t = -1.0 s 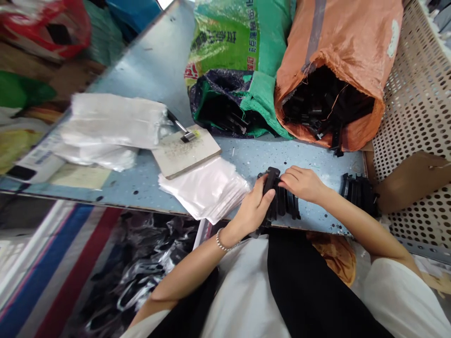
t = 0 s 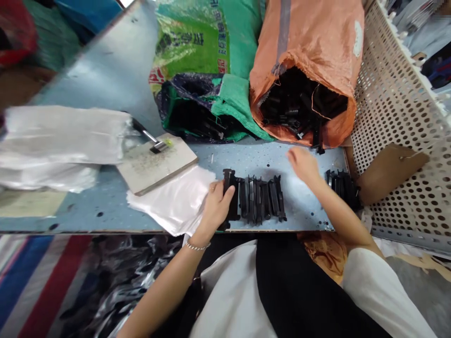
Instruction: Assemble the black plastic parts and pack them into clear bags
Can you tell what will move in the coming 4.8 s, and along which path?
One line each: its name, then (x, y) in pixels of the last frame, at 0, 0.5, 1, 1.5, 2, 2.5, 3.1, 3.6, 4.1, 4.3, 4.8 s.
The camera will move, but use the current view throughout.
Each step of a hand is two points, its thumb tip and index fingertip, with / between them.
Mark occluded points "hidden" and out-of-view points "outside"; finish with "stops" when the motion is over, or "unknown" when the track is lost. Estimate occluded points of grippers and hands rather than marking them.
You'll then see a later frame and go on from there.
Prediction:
black plastic part set: (230, 192) (252, 195) (249, 195) (245, 194) (245, 194) (245, 194) (245, 194) (245, 194) (242, 194) (245, 198) (210, 212)
black plastic part set: (319, 139) (312, 156) (260, 188) (221, 195) (225, 187) (189, 208) (186, 206) (123, 248) (27, 314) hidden hidden
clear plastic bag: hidden hidden hidden hidden (185, 199) (182, 206) (181, 206) (137, 236) (35, 313) hidden hidden
left hand: (235, 186)/(234, 183) (258, 188)/(255, 174) (262, 191)/(256, 174) (218, 185)/(220, 180) (194, 204)/(195, 202) (169, 196)/(169, 197) (172, 209)/(168, 186) (139, 274)/(146, 258) (76, 278)/(80, 281) (175, 220)/(177, 214) (181, 196)/(175, 196)
right hand: (287, 154)/(288, 156) (319, 156)/(313, 167) (268, 184)/(273, 181) (237, 221)/(240, 220) (234, 202)/(235, 202) (221, 209)/(207, 227) (211, 203)/(194, 220) (177, 270)/(174, 243) (243, 212)/(241, 201) (246, 215)/(252, 192) (224, 217)/(218, 213)

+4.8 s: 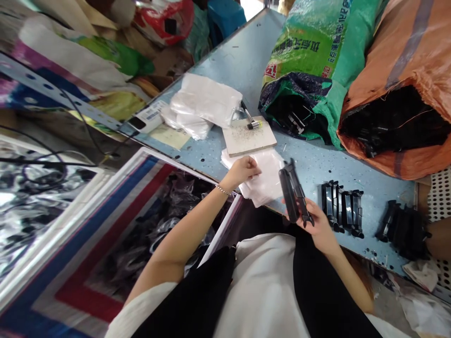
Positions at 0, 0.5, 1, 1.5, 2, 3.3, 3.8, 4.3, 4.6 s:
black plastic part set: (295, 192) (278, 185) (292, 192) (251, 190) (170, 208) hidden hidden hidden hidden
black plastic part set: (329, 204) (329, 204) (329, 204) (329, 204) (303, 190) (264, 194) (267, 186) hidden hidden
black plastic part set: (343, 208) (343, 208) (343, 208) (343, 208) (343, 208) (343, 208) (343, 208) (324, 191) (315, 189)
clear plastic bag: (263, 178) (273, 177) (280, 178) (250, 187) (171, 209) hidden hidden hidden hidden
clear plastic bag: hidden hidden hidden hidden (258, 175) (262, 177) (265, 183) hidden hidden
left hand: (260, 171)/(256, 169) (267, 203)/(284, 192) (256, 202)/(268, 188) (247, 219)/(254, 211) (183, 200)/(179, 207) (251, 179)/(263, 168) (269, 225)/(285, 214) unknown
right hand: (299, 202)/(289, 196) (287, 192)/(283, 193) (295, 195)/(281, 196) (286, 220)/(278, 206) (310, 197)/(300, 190) (275, 205)/(265, 206) (280, 224)/(277, 206) (323, 194)/(321, 181) (315, 198)/(326, 185)

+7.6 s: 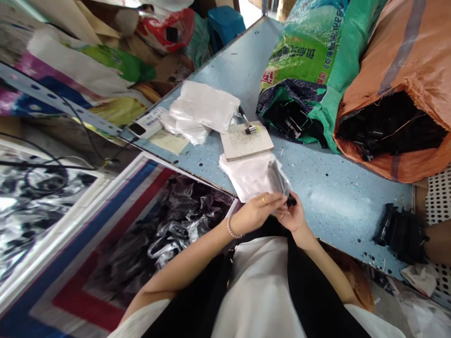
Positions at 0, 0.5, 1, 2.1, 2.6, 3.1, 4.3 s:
black plastic part set: (280, 182) (192, 229) hidden hidden hidden hidden hidden
clear plastic bag: (278, 178) (191, 222) hidden hidden hidden hidden hidden
black plastic part set: hidden hidden (381, 149) (338, 196) (317, 192) (316, 204) (318, 203)
left hand: (267, 203)/(283, 192) (202, 232)/(206, 225) (203, 228)/(210, 218) (337, 208)/(327, 185) (323, 187)/(313, 179) (313, 197)/(314, 185) (317, 178)/(306, 165)
right hand: (284, 193)/(276, 197) (296, 218)/(290, 210) (362, 150)/(368, 145) (343, 194)/(336, 201) (304, 223)/(310, 222) (369, 150)/(371, 143) (309, 204)/(309, 212)

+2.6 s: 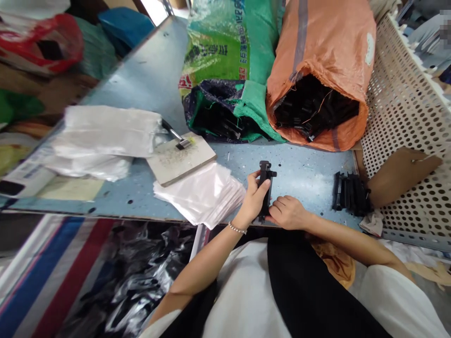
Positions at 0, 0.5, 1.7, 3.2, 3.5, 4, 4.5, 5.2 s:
black plastic part set: (264, 186) (273, 196) (272, 195) hidden hidden hidden hidden hidden
black plastic part set: hidden hidden (253, 175) (262, 195) (262, 195) (262, 195) (262, 195) hidden
black plastic part set: hidden hidden hidden (253, 180) (250, 179) (252, 177) (259, 179) (269, 180)
left hand: (268, 179)/(261, 174) (270, 190)/(269, 178) (258, 173)/(249, 162) (260, 173)/(257, 177) (263, 183)/(248, 172) (259, 177)/(245, 167) unknown
right hand: (264, 220)/(272, 216) (307, 130)/(308, 122) (262, 200)/(267, 207) (260, 209)/(265, 206) (260, 197)/(266, 212) (261, 195)/(265, 210) (270, 181)/(272, 187) (286, 183)/(281, 188)

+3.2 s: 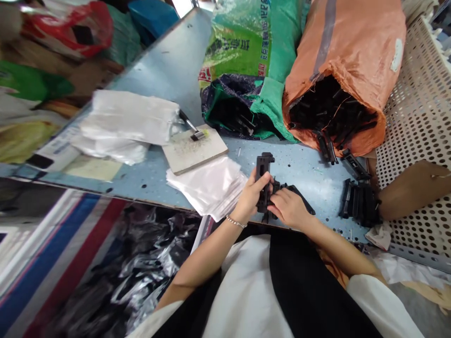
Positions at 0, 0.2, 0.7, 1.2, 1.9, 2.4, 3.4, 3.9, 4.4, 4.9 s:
black plastic part set: (264, 178) (260, 177) (263, 176) (269, 178) (279, 181) (257, 184) hidden hidden hidden hidden
black plastic part set: hidden hidden hidden hidden hidden hidden (258, 186) (248, 183) (265, 194) hidden
black plastic part set: (355, 165) (355, 165) (355, 165) (355, 165) (355, 165) (355, 165) (355, 165) (355, 165) (357, 152) (277, 179)
left hand: (271, 173)/(267, 176) (273, 183)/(259, 170) (270, 176)/(256, 165) unknown
right hand: (267, 208)/(271, 206) (268, 196)/(272, 212) (270, 195)/(272, 210) (279, 182)/(280, 188) (295, 185)/(289, 190) (269, 195)/(270, 198) (263, 202)/(267, 220) (266, 197)/(267, 208) (351, 158)/(354, 151) (286, 185)/(283, 174)

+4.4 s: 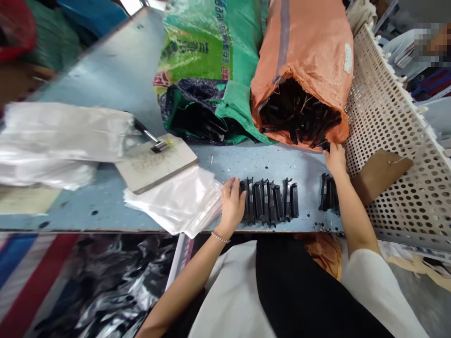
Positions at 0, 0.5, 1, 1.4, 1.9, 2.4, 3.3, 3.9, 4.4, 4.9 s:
black plastic part set: (327, 147) (235, 185) (215, 196) (208, 197) (200, 206) (219, 201) (225, 197) (228, 196) (210, 199) (217, 204)
left hand: (246, 191)/(242, 178) (249, 189)/(253, 179) (242, 201)/(234, 177) (236, 198)/(231, 173) (245, 200)/(239, 173) (244, 196)/(242, 177) unknown
right hand: (324, 153)/(327, 146) (259, 188)/(257, 177) (244, 182)/(250, 195) (246, 189)/(254, 194) (249, 185)/(258, 198) (250, 183)/(257, 197) (269, 203)/(270, 200) (241, 221)/(252, 220) (233, 223)/(245, 234) (265, 202)/(268, 194)

